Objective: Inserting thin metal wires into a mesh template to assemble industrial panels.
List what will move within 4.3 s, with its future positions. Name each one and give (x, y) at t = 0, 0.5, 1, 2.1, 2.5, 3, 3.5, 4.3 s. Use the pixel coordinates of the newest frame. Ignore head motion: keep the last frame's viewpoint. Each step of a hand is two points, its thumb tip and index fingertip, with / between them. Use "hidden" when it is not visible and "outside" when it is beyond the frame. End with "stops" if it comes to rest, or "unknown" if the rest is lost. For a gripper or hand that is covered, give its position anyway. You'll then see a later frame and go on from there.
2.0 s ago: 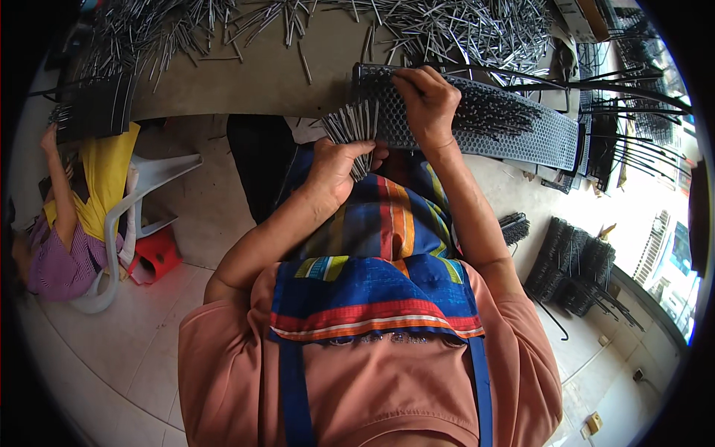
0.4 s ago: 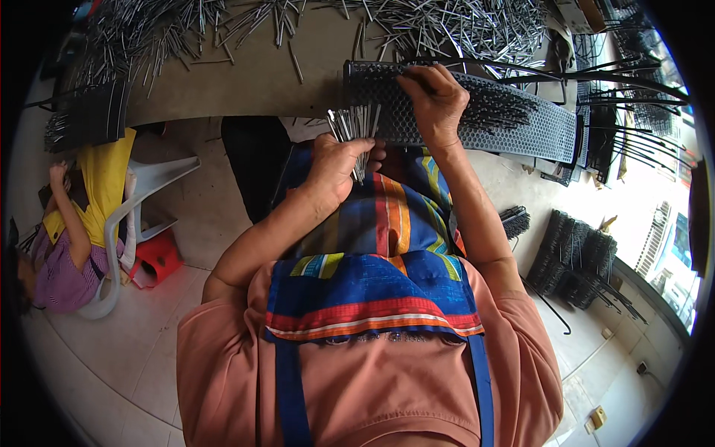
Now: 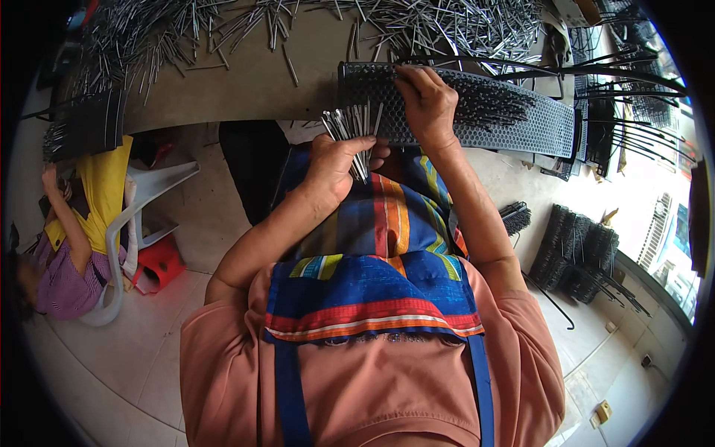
bundle of thin metal wires: (355, 136) (357, 134) (365, 140) (350, 152) (354, 146) (355, 146) (335, 163) (329, 143)
left hand: (372, 139)/(372, 129) (370, 139)/(374, 130) (378, 143)/(383, 132) (367, 156)/(368, 145) (367, 152)/(370, 142) (373, 148)/(377, 137) (352, 171)/(357, 159) (349, 148)/(348, 136)
right hand: (401, 79)/(399, 70) (406, 70)/(405, 64) (386, 120)/(387, 120) (414, 74)/(415, 65) (410, 78)/(410, 66) (380, 125)/(382, 125) (379, 77)/(380, 72) (364, 87)/(366, 77)

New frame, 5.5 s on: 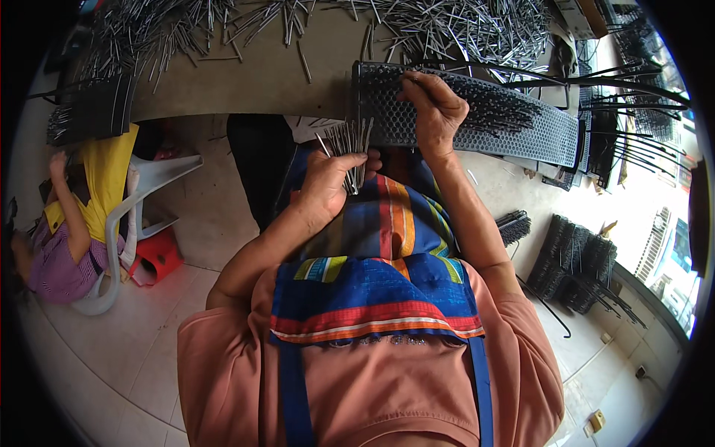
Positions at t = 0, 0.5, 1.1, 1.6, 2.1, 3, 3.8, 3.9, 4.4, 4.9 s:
bundle of thin metal wires: (350, 150) (358, 144) (357, 143) (365, 147) (372, 143) (368, 146) (373, 144) (373, 142) (378, 136) (390, 138)
left hand: (364, 156)/(367, 145) (372, 151)/(374, 136) (377, 145)/(378, 133) (377, 152)/(382, 142) (389, 148)/(392, 138) (379, 153)/(382, 142) (385, 153)/(388, 140) (386, 150)/(389, 137) (390, 143)/(390, 131) (403, 144)/(407, 139)
right hand: (410, 85)/(409, 76) (400, 86)/(400, 78) (401, 107)/(401, 110) (416, 90)/(416, 81) (394, 129)/(396, 129) (440, 86)/(443, 82) (426, 85)/(430, 77) (424, 86)/(428, 77) (424, 88)/(424, 77) (407, 122)/(409, 123)

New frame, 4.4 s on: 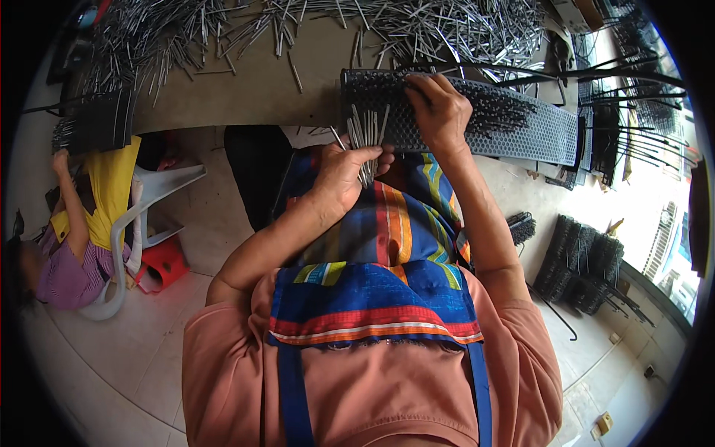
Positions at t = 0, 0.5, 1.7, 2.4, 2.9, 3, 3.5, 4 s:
bundle of thin metal wires: (368, 142) (378, 144) (367, 150) (370, 152) (345, 171) (340, 166) (343, 159) (342, 153)
left hand: (379, 149)/(379, 136) (392, 149)/(396, 144) (379, 157)/(382, 147) (386, 157)/(388, 145) (353, 172)/(359, 160) (352, 172)/(357, 157) (353, 163)/(357, 150) (350, 152)/(355, 144)
right hand: (411, 91)/(411, 80) (396, 126)/(398, 127) (425, 94)/(430, 87) (396, 130)/(399, 124) (383, 92)/(385, 88) (384, 93)/(385, 89) (363, 91)/(364, 82) (370, 98)/(369, 83)

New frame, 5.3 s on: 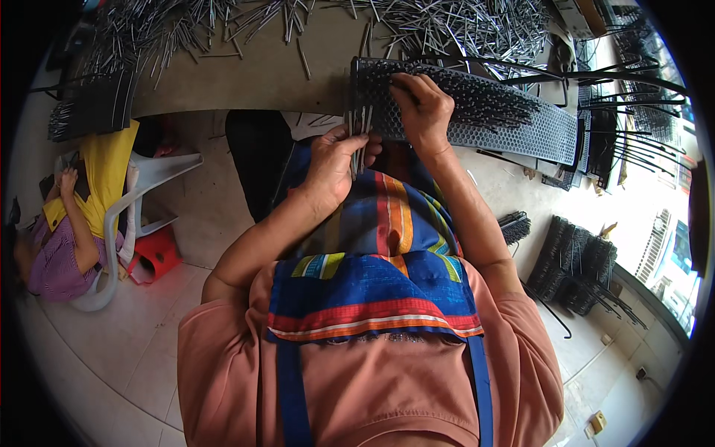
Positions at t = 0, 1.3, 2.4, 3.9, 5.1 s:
bundle of thin metal wires: (359, 137) (370, 151) (383, 132) hidden hidden
left hand: (365, 137)/(370, 131) (373, 147)/(383, 137) (386, 133)/(393, 125) (385, 126)/(393, 119) outside
right hand: (399, 89)/(400, 79) (425, 85)/(425, 79) (404, 119)/(406, 109) (419, 82)/(420, 75) (410, 180)/(406, 167)

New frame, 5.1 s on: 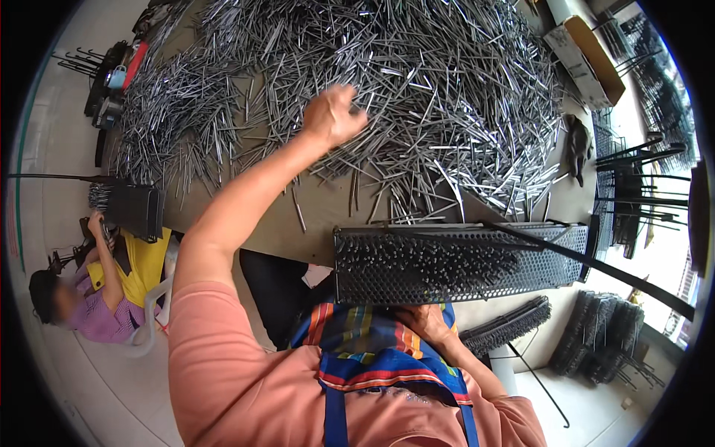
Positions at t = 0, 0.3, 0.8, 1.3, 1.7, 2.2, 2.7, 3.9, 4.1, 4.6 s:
bundle of thin metal wires: hidden hidden hidden hidden hidden (353, 93) (335, 69) (315, 87) (271, 106) (217, 170)
left hand: (361, 113)/(350, 94) (357, 65)/(312, 51) (358, 63)/(325, 42) (345, 101)/(326, 67) (355, 106)/(324, 77) (344, 103)/(336, 88) (344, 55)/(343, 54) (329, 81)/(327, 79) (287, 94)/(288, 91) (229, 161)/(229, 160)
right hand: (400, 315)/(397, 303) (404, 315)/(402, 304) (401, 312)/(402, 299) (403, 311)/(402, 297) (399, 312)/(397, 300) (398, 317)/(398, 308) (371, 174)/(396, 108) (352, 130)/(358, 135) (351, 205)/(352, 194) (295, 175)/(289, 165)

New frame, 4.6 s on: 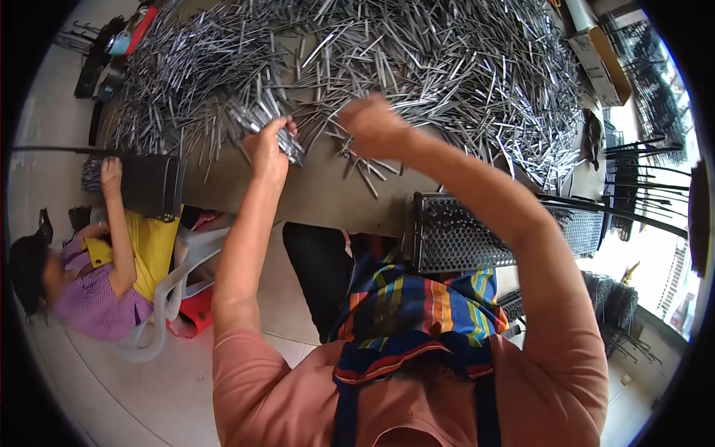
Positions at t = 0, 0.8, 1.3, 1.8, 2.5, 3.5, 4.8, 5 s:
bundle of thin metal wires: (271, 125) (338, 83) (427, 301) (433, 289) (424, 288) (429, 280) stops
left hand: (288, 116)/(286, 115) (356, 87)/(355, 83) (437, 309)/(445, 284) (444, 302)/(449, 283) (435, 299)/(437, 286) (444, 293)/(442, 275) stops
right hand: (364, 138)/(355, 127) (422, 115)/(429, 90) (419, 276)/(406, 255) (458, 282)/(458, 275) (451, 272)/(448, 274) (514, 230)/(515, 226) (496, 224)/(500, 217) (495, 231)/(498, 224)

